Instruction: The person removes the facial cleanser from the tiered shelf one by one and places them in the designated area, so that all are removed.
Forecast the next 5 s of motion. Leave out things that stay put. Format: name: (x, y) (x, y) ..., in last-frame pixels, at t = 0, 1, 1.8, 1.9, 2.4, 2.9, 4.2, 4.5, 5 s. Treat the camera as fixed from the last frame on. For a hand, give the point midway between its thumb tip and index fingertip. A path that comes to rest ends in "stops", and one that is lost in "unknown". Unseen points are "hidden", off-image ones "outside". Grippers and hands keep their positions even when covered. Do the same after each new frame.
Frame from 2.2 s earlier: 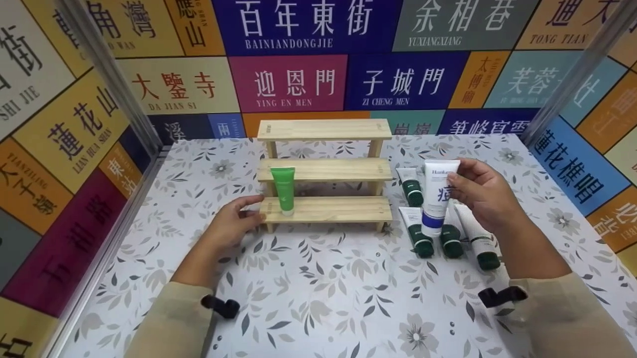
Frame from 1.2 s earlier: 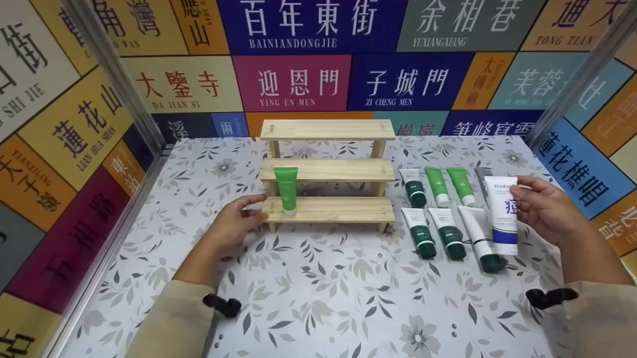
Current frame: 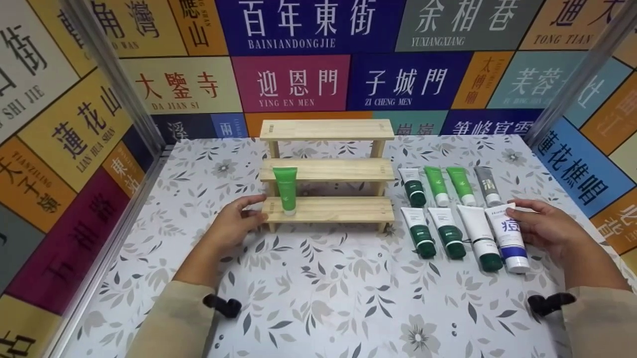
light green cleanser tube: (287, 189) (287, 189) (287, 189) (287, 189) (287, 189) (287, 189) (287, 189) (287, 190) (300, 188)
right hand: (510, 201) (517, 204) (463, 180) (455, 180) (406, 181) (359, 181) (300, 178) (299, 180) (311, 176)

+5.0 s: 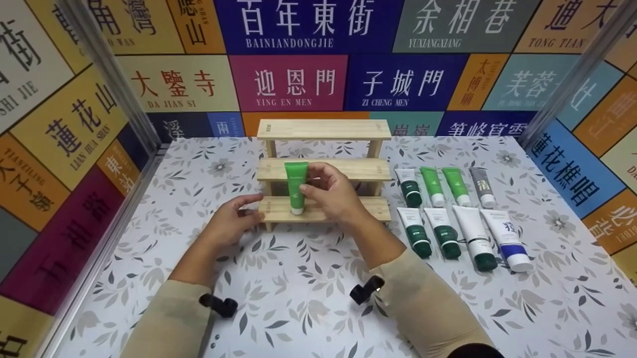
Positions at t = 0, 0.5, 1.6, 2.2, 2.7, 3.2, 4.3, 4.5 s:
light green cleanser tube: (297, 187) (329, 188) (440, 174) (489, 180) (517, 194) (527, 213) (523, 224) (526, 224)
right hand: (308, 176) (342, 176) (455, 158) (503, 161) (530, 174) (532, 190) (534, 199) unknown

